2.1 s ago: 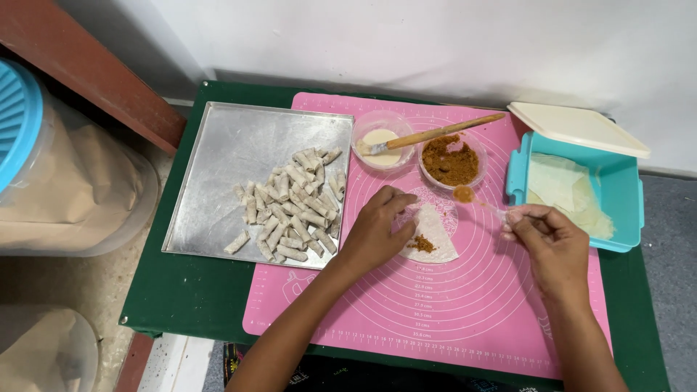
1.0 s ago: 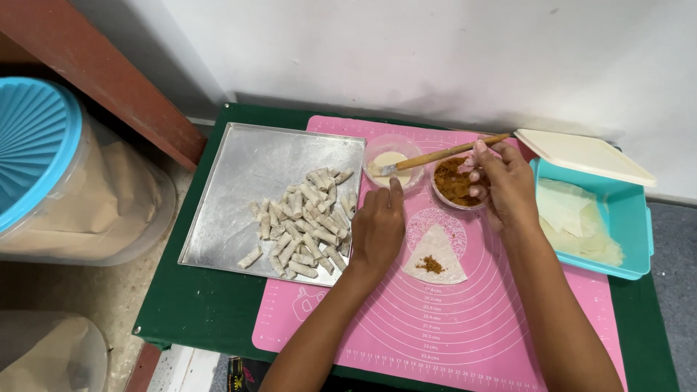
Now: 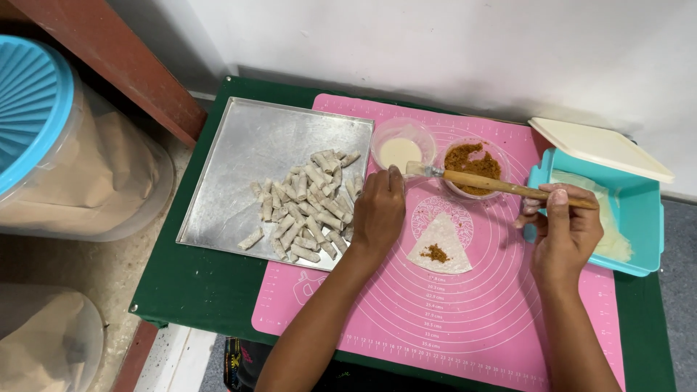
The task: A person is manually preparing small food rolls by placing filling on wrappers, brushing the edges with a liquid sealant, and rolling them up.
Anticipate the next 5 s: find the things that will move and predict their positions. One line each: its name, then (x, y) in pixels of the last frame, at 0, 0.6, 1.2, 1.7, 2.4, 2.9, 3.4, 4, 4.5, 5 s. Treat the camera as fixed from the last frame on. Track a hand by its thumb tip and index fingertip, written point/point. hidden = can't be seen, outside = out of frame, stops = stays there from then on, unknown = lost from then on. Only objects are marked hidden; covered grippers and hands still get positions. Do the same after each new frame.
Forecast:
wooden-handled brush: (499, 185) (546, 219) (538, 221) (539, 224) (551, 209) (461, 141) (453, 138) stops
left hand: (393, 182)/(393, 168) (432, 230)/(419, 228) (433, 240)/(421, 226) (433, 240)/(422, 224) (434, 230)/(421, 224) (406, 194)/(401, 171) (407, 195)/(400, 168) (428, 230)/(426, 220) (426, 233)/(423, 224) (432, 252)/(426, 243)
right hand: (559, 192)/(550, 191) (617, 218)/(603, 221) (601, 217)/(587, 220) (604, 221)/(595, 224) (627, 212)/(611, 218) (505, 119)/(494, 126) (507, 137)/(506, 138) (456, 251)/(456, 237) (414, 269)/(423, 266) (446, 265)/(454, 268)

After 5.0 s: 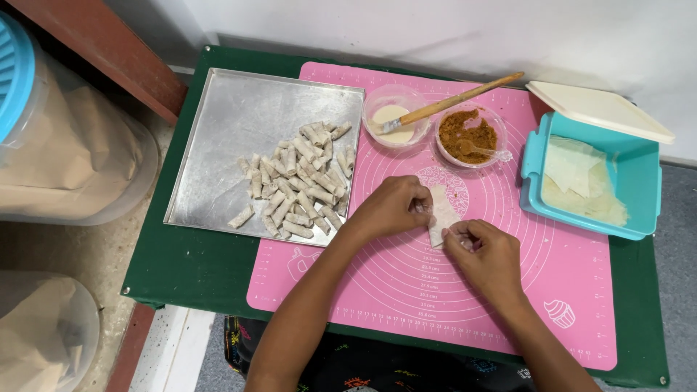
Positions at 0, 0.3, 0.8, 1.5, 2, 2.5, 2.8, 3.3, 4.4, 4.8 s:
left hand: (426, 224)/(420, 215) (428, 241)/(427, 225) (429, 240)/(428, 224) (427, 252)/(430, 230) (430, 243)/(421, 248) (428, 237)/(422, 238) (428, 237)/(417, 236) (430, 238)/(426, 235) (431, 231)/(426, 229) (430, 236)/(423, 222)
right hand: (440, 236)/(448, 239) (456, 235)/(471, 236) (451, 238)/(460, 236) (436, 244)/(440, 238) (448, 254)/(442, 245) (447, 240)/(450, 236) (445, 233)/(452, 235) (441, 246)/(442, 233) (446, 226)/(454, 221) (446, 226)/(443, 220)

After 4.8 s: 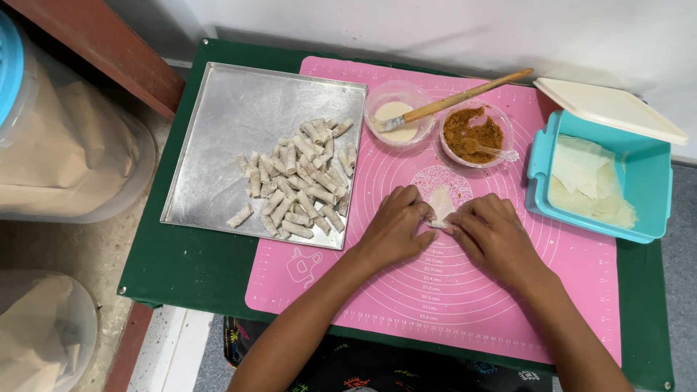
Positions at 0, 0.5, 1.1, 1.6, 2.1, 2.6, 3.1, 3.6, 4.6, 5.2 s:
triangular pastry wrapper: (441, 213) (440, 208) (443, 205) (445, 201) (444, 198) (442, 195) (440, 185) (440, 184) (345, 166) (337, 162)
left hand: (433, 237)/(427, 222) (434, 222)/(432, 219) (436, 217)/(435, 214) (433, 212)/(433, 208) (434, 208)/(434, 200) (438, 200)/(435, 194) (427, 190)/(430, 185) (437, 195)/(428, 180) (343, 190)/(336, 180) (344, 194)/(338, 186)
right hand: (450, 228)/(447, 221) (451, 221)/(458, 217) (449, 218)/(453, 214) (451, 210)/(454, 208) (450, 207)/(451, 201) (444, 205)/(445, 195) (446, 191)/(444, 181) (454, 188)/(455, 181) (351, 173)/(354, 165) (367, 178)/(367, 177)

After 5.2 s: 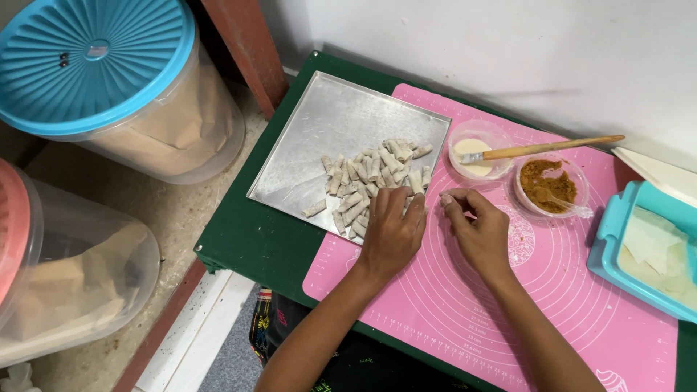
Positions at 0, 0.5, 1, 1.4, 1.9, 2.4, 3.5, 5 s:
triangular pastry wrapper: hidden hidden (658, 263) (638, 260) (683, 270) (539, 237) (519, 252) (519, 252)
left hand: (425, 207)/(421, 198) (570, 241)/(534, 240) (643, 266)/(651, 252) (633, 269)/(643, 254) (670, 279)/(683, 215) (518, 248)/(524, 230) (489, 247)/(489, 240) (525, 203)/(520, 210)
right hand: (447, 198)/(447, 196) (601, 234)/(596, 235) (675, 262)/(684, 255) (655, 256)/(648, 258) outside (542, 247)/(548, 225) (559, 225)/(572, 222) (595, 208)/(595, 203)

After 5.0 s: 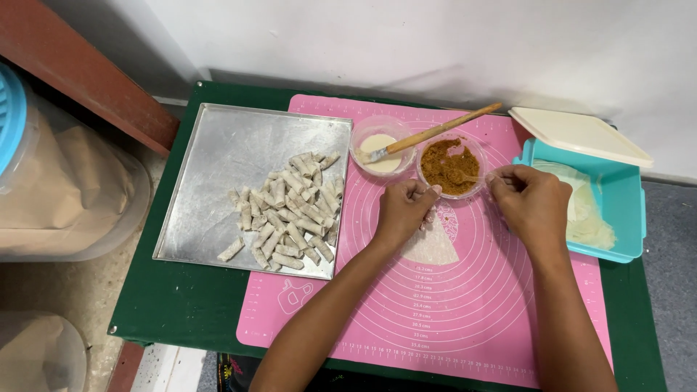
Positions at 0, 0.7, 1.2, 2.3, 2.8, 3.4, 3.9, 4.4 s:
small clear plastic spoon: (479, 179) (480, 185) (484, 183) (453, 243) (459, 239) (497, 184) (478, 178) (473, 184)
left hand: (434, 192)/(433, 199) (438, 188)/(428, 206) (434, 203)/(431, 206) (429, 252)/(416, 241) (426, 257)/(417, 234) (432, 229)/(427, 192) (434, 214)/(433, 180) (381, 176)/(387, 195)
right hand: (497, 181)/(495, 176) (499, 185)/(495, 186) (512, 186)/(505, 178) (472, 252)/(474, 238) (478, 246)/(480, 235) (516, 192)/(517, 189) (490, 165)/(491, 163) (468, 120)/(469, 130)

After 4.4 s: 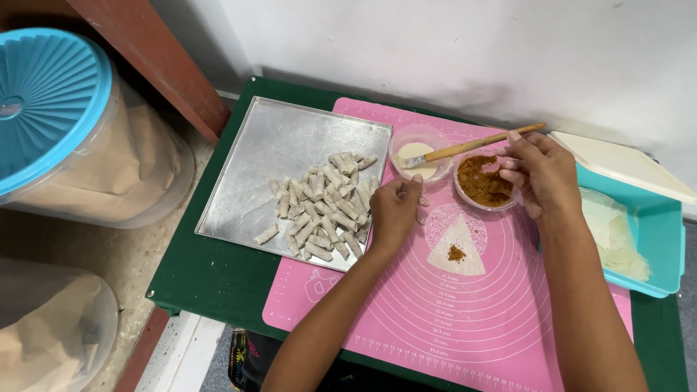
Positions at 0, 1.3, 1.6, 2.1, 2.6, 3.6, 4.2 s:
wooden-handled brush: (473, 145) (565, 221) (554, 232) (556, 231) (569, 236) (565, 220) (469, 150)
left hand: (418, 179)/(422, 198) (427, 216)/(422, 217) (441, 233)/(431, 231) (441, 234)/(432, 229) (440, 235)/(431, 230) (433, 227)/(428, 232) (416, 216)/(412, 181)
right hand: (511, 133)/(510, 143) (627, 215)/(606, 218) (607, 228)/(587, 231) (611, 233)/(594, 231) (625, 237)/(610, 237) (631, 229)/(610, 227) (506, 135)/(496, 139)

